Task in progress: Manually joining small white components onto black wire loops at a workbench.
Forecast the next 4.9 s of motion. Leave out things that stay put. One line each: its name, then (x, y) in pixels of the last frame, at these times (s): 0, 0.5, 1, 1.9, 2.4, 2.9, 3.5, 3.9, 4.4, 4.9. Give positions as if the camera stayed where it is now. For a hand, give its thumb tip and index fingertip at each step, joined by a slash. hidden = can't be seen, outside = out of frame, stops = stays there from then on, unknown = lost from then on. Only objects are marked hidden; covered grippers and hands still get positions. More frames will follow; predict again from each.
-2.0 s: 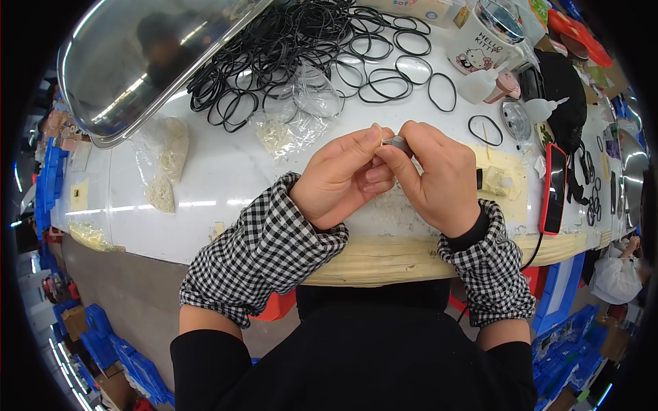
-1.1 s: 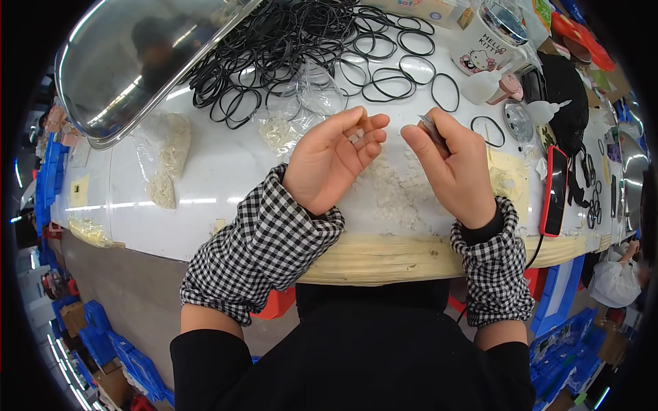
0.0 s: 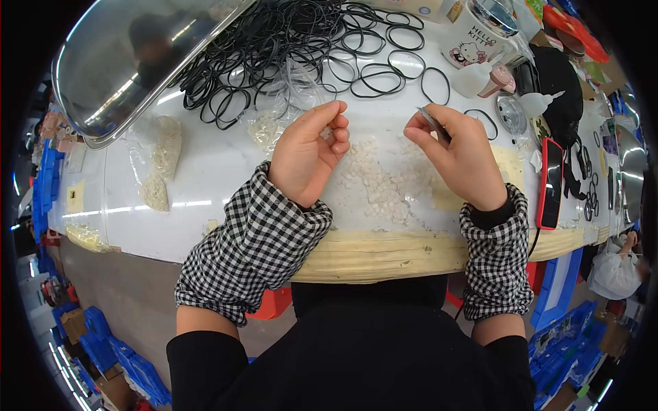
metal craft knife: (436, 126) (426, 179) (397, 154) (471, 289) (501, 385) (505, 380) (454, 191) (434, 187) (434, 194) (433, 146)
right hand: (414, 132)/(422, 132) (438, 188)/(435, 173) (419, 164)/(419, 160) unknown

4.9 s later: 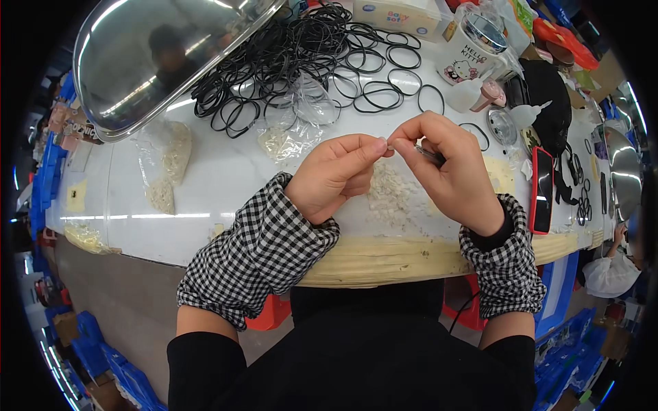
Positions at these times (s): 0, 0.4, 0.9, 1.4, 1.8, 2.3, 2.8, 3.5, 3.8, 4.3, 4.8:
metal craft knife: (429, 155) (420, 153) (424, 152) (423, 145) (404, 147) (422, 150) (408, 146) (393, 156) (392, 157) (394, 158) (441, 131)
small white component: (389, 145) (380, 137) (382, 138) (376, 141) (377, 144) (385, 144) (376, 145) (381, 153) (381, 155) (382, 156) (370, 136)
left hand: (376, 143)/(391, 156) (372, 138)/(381, 144) (372, 137)/(380, 144) (369, 133)/(379, 144) (366, 132)/(378, 145) (373, 137)/(387, 147) (367, 134)/(389, 145) (374, 140)/(386, 154) (370, 142)/(389, 158) (372, 143)/(388, 163) (361, 127)/(372, 146)
right hand: (411, 154)/(407, 142) (395, 146)/(395, 137) (392, 143)/(394, 136) (393, 145)/(392, 135) (381, 156)/(402, 155) (392, 150)/(401, 142) (377, 163)/(403, 156) (371, 167)/(397, 168) (372, 168)/(397, 171) (372, 168)/(396, 171) (412, 136)/(424, 149)

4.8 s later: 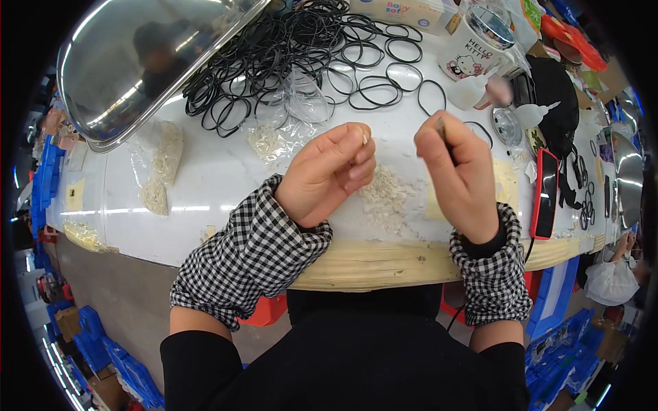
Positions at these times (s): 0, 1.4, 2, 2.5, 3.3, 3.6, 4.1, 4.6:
metal craft knife: (443, 134) (412, 155) (429, 159) (401, 152) (393, 158) (393, 161) (423, 135) (397, 146)
small white component: hidden (382, 140) (377, 134) (377, 147) (380, 155) (378, 156) hidden hidden
left hand: (356, 127)/(368, 148) (366, 136)/(381, 138) (366, 136)/(379, 144) (368, 138)/(383, 153) (370, 143)/(385, 157) (368, 145)/(386, 160) (341, 126)/(351, 122) (351, 124)/(360, 125)
right hand: (411, 138)/(424, 152) (394, 151)/(394, 135) (392, 146)/(387, 135) (374, 163)/(405, 161) (374, 167)/(399, 172) (373, 169)/(392, 171) (416, 142)/(426, 138) (413, 149)/(418, 148)

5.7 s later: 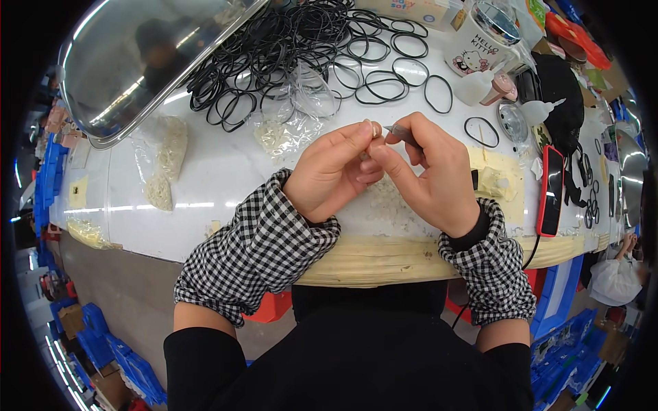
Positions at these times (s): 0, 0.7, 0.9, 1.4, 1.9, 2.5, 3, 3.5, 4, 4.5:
metal craft knife: (403, 135) (396, 144) (395, 146) (427, 134) (403, 149) (426, 138) (432, 136) (476, 177) (405, 375) (389, 356)
small white component: (373, 129) (381, 142) (380, 143) hidden hidden hidden hidden hidden hidden hidden
left hand: (364, 122)/(388, 137) (371, 125)/(386, 154) (368, 128)/(393, 154) (345, 111)/(360, 116) (340, 114)/(351, 115) (376, 135)/(387, 146) (381, 138)/(392, 150) (364, 129)/(372, 140) (363, 127)/(369, 143) (367, 132)/(375, 145)
right hand: (378, 150)/(403, 146) (377, 153)/(406, 158) (376, 156)/(402, 161) (405, 136)/(423, 145) (401, 160)/(412, 156) (397, 136)/(403, 132) (398, 134)/(398, 132) (499, 118)/(452, 78) (558, 387)/outside (522, 350)/(416, 380)

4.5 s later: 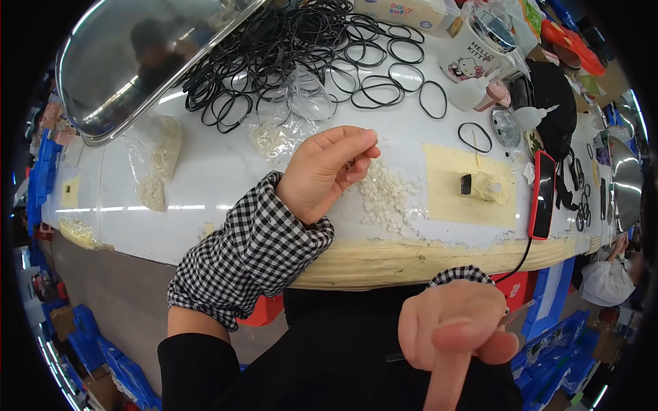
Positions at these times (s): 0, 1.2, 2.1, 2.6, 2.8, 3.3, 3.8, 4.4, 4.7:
metal craft knife: (397, 357) (432, 156) (412, 144) (397, 153) (398, 153) (396, 155) (397, 156) (409, 147) (401, 140)
small white component: hidden (393, 141) (385, 142) (382, 150) (382, 150) (382, 152) (383, 152) hidden hidden
left hand: (368, 134)/(375, 148) (381, 139)/(392, 143) (371, 131)/(386, 150) (367, 133)/(382, 151) (368, 133)/(383, 151) (370, 138)/(383, 152) (371, 139)/(388, 151) (342, 117)/(355, 117) (341, 115)/(354, 119)
right hand: (525, 346)/(427, 379) (399, 147)/(407, 144) (386, 164)/(406, 143) (377, 164)/(404, 163) (377, 163)/(405, 164) (377, 164)/(402, 167) (377, 166)/(402, 168) (406, 160)/(415, 155) (400, 151)/(409, 145)

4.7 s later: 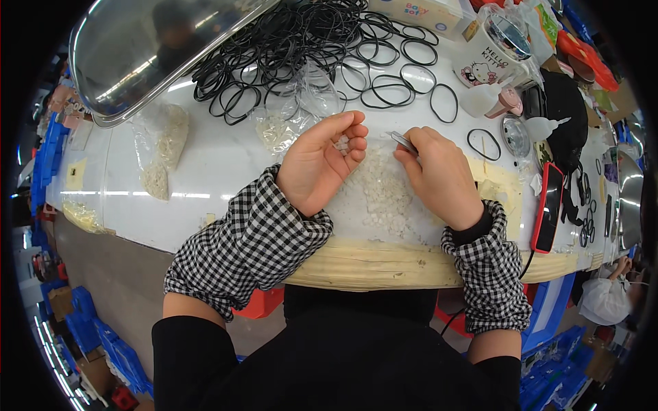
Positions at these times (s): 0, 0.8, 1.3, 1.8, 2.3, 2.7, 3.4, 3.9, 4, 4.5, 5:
metal craft knife: (405, 143) (422, 149) (418, 164) (411, 141) (397, 149) (396, 149) (404, 154) (397, 163) stops
small white component: hidden (385, 137) (385, 139) (381, 136) (385, 147) (384, 148) (384, 151) (385, 160) stops
left hand: (345, 116)/(358, 119) (373, 134)/(381, 144) (373, 129)/(386, 148) (371, 127)/(381, 150) (374, 135)/(388, 146) (371, 134)/(389, 143) (372, 138)/(385, 148) (375, 147)/(384, 151) stops
right hand: (403, 154)/(413, 148) (396, 149)/(400, 138) (395, 155)/(397, 144) (386, 154)/(410, 155) (379, 159)/(407, 169) (377, 159)/(401, 168) (377, 165)/(406, 168) (370, 174)/(400, 175) stops

